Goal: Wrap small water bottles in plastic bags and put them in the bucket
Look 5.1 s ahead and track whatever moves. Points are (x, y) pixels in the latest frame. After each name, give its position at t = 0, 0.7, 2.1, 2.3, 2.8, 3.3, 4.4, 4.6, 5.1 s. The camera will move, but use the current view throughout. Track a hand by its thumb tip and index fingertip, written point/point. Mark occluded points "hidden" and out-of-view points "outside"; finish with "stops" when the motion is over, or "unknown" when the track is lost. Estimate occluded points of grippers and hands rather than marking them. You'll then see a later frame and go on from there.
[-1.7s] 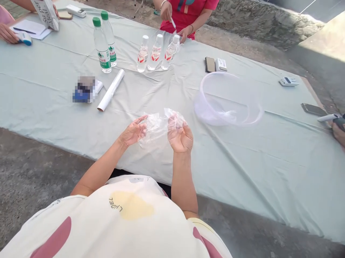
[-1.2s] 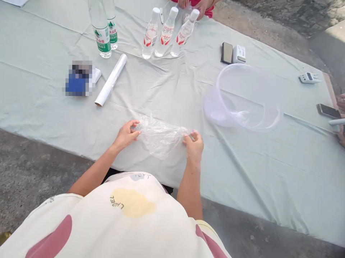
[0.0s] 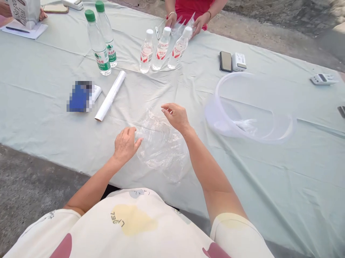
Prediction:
small red-label water bottle: (162, 49) (161, 50) (147, 144) (147, 145) (156, 144) (161, 146) (180, 154) stops
clear plastic wrap sheet: (163, 145) (161, 141) (168, 149) (166, 148) (169, 147) (174, 149) (180, 155) stops
left hand: (139, 139)/(138, 134) (140, 148)/(135, 150) (137, 159)/(139, 159) (138, 160)/(142, 160) (152, 167)/(155, 170) (159, 172)/(160, 174) unknown
right hand: (163, 109)/(160, 107) (157, 51)/(161, 39) (151, 133)/(147, 123) (146, 136)/(139, 135) (163, 136)/(158, 131) (160, 133)/(161, 130) (180, 138)/(180, 132) (182, 138)/(182, 134) (187, 136)/(188, 137)

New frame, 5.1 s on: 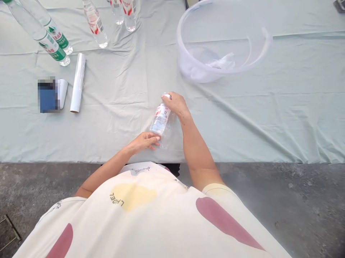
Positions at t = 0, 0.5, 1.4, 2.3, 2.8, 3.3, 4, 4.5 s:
small red-label water bottle: (161, 118) (167, 120) (156, 122) (146, 95) (153, 32) (151, 29) (151, 29) hidden
clear plastic wrap sheet: (162, 120) (167, 122) (156, 122) (146, 96) (153, 33) (151, 30) (151, 30) hidden
clear plastic wrap sheet: (221, 63) (221, 63) (221, 63) (221, 63) (221, 63) (221, 63) (169, 75) (139, 120)
left hand: (161, 139)/(162, 140) (151, 132)/(161, 134) (132, 120)/(132, 119) (126, 101)/(130, 94) (135, 108)/(136, 100) (136, 106)/(139, 103) (139, 103)/(142, 105) (129, 115)/(130, 118)
right hand: (162, 98)/(164, 100) (170, 106)/(175, 105) (168, 121)/(173, 112) (147, 77)/(154, 82) outside/(158, 18) (197, 31)/(211, 36) (165, 77)/(169, 85) (150, 115)/(149, 120)

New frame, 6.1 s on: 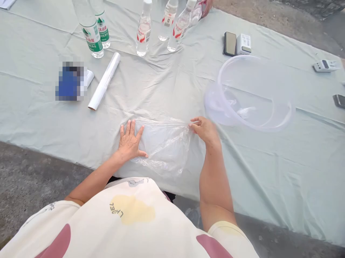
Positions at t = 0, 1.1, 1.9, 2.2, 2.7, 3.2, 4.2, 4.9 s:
small red-label water bottle: (143, 30) hidden (143, 139) (143, 137) (143, 138) (150, 141) (152, 141) (162, 139)
clear plastic wrap sheet: (161, 143) (162, 146) (162, 146) (162, 146) (162, 146) (163, 145) (166, 147) (170, 144)
left hand: (147, 156)/(143, 127) (148, 157)/(144, 126) (137, 158)/(136, 129) (128, 152)/(122, 145) (130, 155)/(129, 158) (136, 158)/(138, 159) (151, 161)/(153, 166) (178, 173)/(180, 173)

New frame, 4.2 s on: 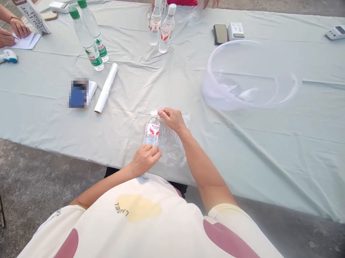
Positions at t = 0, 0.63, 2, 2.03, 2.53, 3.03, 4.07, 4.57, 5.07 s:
small red-label water bottle: (153, 133) (164, 132) (192, 133) (192, 133) (187, 126) (180, 99) (171, 60) stops
clear plastic wrap sheet: (168, 138) (173, 136) (191, 134) (190, 133) (188, 124) (182, 100) (171, 62) stops
left hand: (153, 151)/(156, 156) (183, 162)/(185, 161) (179, 141)/(172, 144) (179, 140)/(172, 143) (166, 125)/(167, 128) unknown

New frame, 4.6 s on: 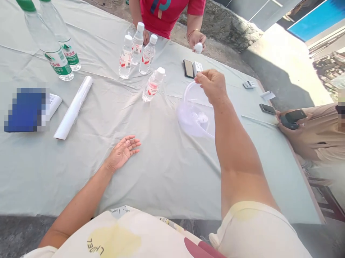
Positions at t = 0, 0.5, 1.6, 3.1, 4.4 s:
clear plastic wrap sheet: (203, 119) (204, 121) (121, 148) (128, 147) (152, 157)
left hand: (130, 140)/(134, 137) (132, 142)/(135, 138) (122, 154)/(116, 157) (142, 162)/(135, 163) (135, 171)/(135, 175)
right hand: (194, 77)/(192, 80) (207, 118)/(208, 116) (154, 178)/(149, 177) (133, 188)/(140, 178) (155, 166)/(154, 167)

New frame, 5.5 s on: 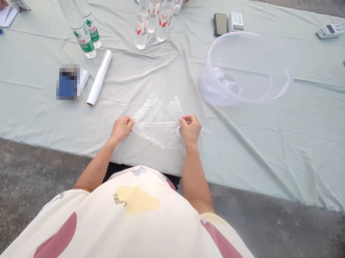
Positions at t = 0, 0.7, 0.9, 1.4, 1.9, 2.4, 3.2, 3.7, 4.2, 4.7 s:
small red-label water bottle: (142, 26) (142, 26) (142, 26) (142, 26) (142, 26) (142, 26) (142, 26) (142, 24) (141, 70) (139, 133)
clear plastic wrap sheet: (157, 124) (158, 129) (158, 132) (158, 124) (157, 123) (158, 123) (159, 129) stops
left hand: (133, 123)/(132, 127) (132, 131)/(133, 129) (131, 131)/(133, 129) (133, 134)/(143, 121) (134, 139)/(145, 120) (135, 139)/(135, 115) (134, 142)/(135, 115) unknown
right hand: (182, 119)/(183, 119) (156, 119)/(144, 113) (161, 126)/(149, 126) (149, 99)/(152, 105) (148, 100)/(150, 101) (146, 118)/(149, 121) (148, 121)/(145, 122) (140, 33)/(147, 22) unknown

